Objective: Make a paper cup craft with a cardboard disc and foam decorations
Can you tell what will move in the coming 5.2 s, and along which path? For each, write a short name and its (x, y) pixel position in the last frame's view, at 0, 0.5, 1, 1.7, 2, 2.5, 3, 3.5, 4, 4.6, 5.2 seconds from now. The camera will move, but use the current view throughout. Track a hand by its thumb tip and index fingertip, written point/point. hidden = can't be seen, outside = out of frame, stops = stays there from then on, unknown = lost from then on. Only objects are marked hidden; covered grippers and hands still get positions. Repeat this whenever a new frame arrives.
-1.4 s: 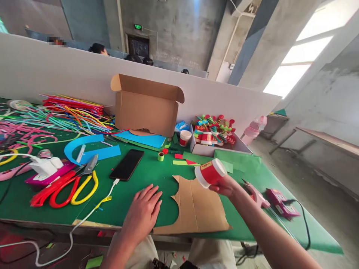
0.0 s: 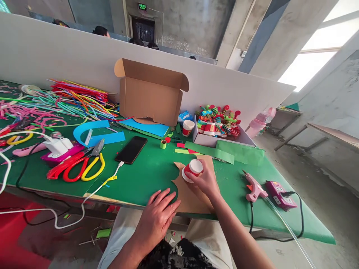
white pen: (220, 160) (220, 160) (220, 160) (220, 160) (220, 160) (213, 158) (228, 164) (227, 171) (317, 180) outside (214, 165)
long green paper strip: (210, 152) (210, 152) (210, 152) (210, 152) (210, 152) (210, 152) (210, 152) (214, 157) stops
left hand: (173, 208)/(181, 201) (172, 208)/(181, 201) (185, 172)/(189, 159) (195, 173)/(202, 167) (194, 177)/(200, 166) (193, 178)/(199, 166) (195, 178)/(199, 165) (197, 177)/(197, 165) stops
right hand: (187, 171)/(193, 163) (185, 173)/(190, 165) (185, 174)/(190, 168) (184, 178)/(189, 170) (181, 180)/(188, 169) (222, 161)/(216, 161) (228, 165)/(221, 160) (229, 162)/(222, 168) (319, 176)/(320, 172) outside (209, 162)/(210, 169)

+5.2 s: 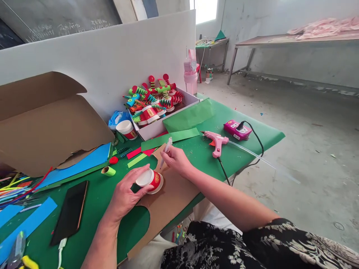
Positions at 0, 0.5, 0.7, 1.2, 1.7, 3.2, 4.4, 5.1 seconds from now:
white pen: (166, 152) (163, 153) (163, 153) (161, 154) (163, 155) (171, 155) (170, 179) (148, 156)
left hand: (153, 183)/(150, 166) (153, 184)/(150, 167) (153, 183)/(150, 166) (153, 184)/(150, 166) (153, 184)/(150, 166) (152, 184)/(148, 167) (153, 184)/(151, 166) (146, 181)/(142, 157)
right hand: (161, 152)/(167, 158) (157, 154)/(164, 159) (158, 153)/(164, 158) (156, 157)/(163, 161) (157, 155)/(164, 159) (164, 162)/(170, 168) (166, 171)/(172, 179) (146, 171)/(146, 157)

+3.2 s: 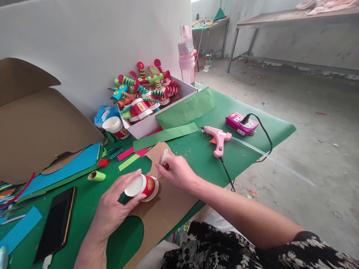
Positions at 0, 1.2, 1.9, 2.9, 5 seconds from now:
white pen: (163, 161) (167, 182) (147, 155) (76, 166) (117, 165)
left hand: (144, 192)/(140, 172) (145, 193)/(143, 171) (136, 190)/(131, 162) (81, 164)/(92, 158) (115, 159)/(122, 163)
right hand: (158, 165)/(165, 172) (159, 178)/(167, 187) (138, 177)/(136, 161) (134, 178)/(133, 164) unknown

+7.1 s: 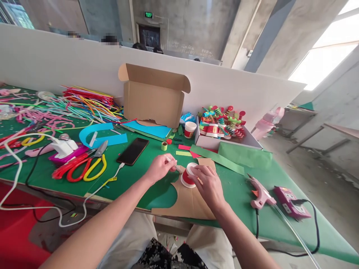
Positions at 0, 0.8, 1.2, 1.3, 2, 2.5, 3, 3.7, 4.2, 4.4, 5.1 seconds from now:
white pen: (173, 164) (173, 188) (181, 200) (182, 202) (187, 204) (188, 204) (195, 203) (191, 201) (183, 202) (180, 201) (197, 209)
left hand: (179, 160)/(175, 166) (177, 184)/(180, 190) (183, 197)/(189, 198) (185, 198)/(190, 200) (189, 202)/(195, 203) (190, 205)/(195, 205) (198, 207)/(202, 206) (193, 204)/(197, 205) (186, 203)/(191, 203) (184, 201)/(189, 201) (198, 204)/(201, 205)

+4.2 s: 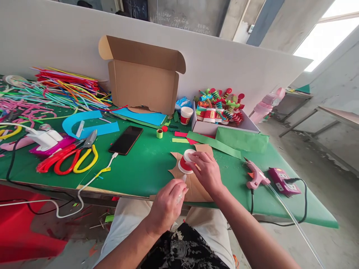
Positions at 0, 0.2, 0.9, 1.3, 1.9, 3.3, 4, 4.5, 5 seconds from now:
red and white paper cup: (187, 161) (187, 162) (187, 162) (187, 162) (188, 161) (206, 132) (217, 134) (195, 172) (187, 132)
white pen: (182, 188) (178, 187) (197, 193) (194, 189) (157, 192) (179, 127) hidden hidden (227, 160)
left hand: (185, 188)/(189, 188) (182, 186)/(187, 186) (197, 189)/(200, 189) (193, 187)/(197, 189) (159, 193)/(166, 190) (181, 117)/(179, 121) unknown
right hand: (188, 161)/(186, 156) (188, 161)/(185, 156) (188, 161)/(185, 156) (188, 161)/(185, 156) (184, 163)/(186, 157) (216, 132)/(207, 133) (227, 132)/(217, 132) (228, 157)/(195, 152) (211, 130)/(192, 134)

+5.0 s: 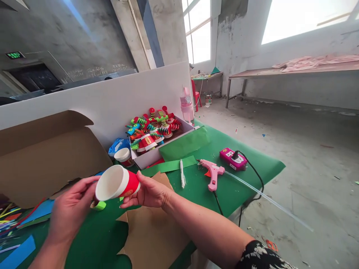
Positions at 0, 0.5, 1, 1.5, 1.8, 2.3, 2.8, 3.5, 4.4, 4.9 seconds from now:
red and white paper cup: (118, 184) (119, 187) (112, 146) (122, 156) stops
scalloped brown cardboard sheet: (154, 232) (154, 232) (154, 232) (154, 232) (154, 232) (154, 232) (154, 232) (154, 232) (154, 221) (157, 231)
white pen: (182, 173) (182, 173) (182, 173) (182, 173) (182, 173) (182, 168) (86, 224) (185, 145) (179, 171) (179, 171)
right hand: (136, 166)/(118, 186) (130, 175)/(124, 186) (127, 181)/(128, 189) (121, 196)/(127, 200) (135, 185)/(139, 191) (183, 173)/(186, 179) (103, 224)/(107, 233) (189, 150)/(193, 152) outside outside

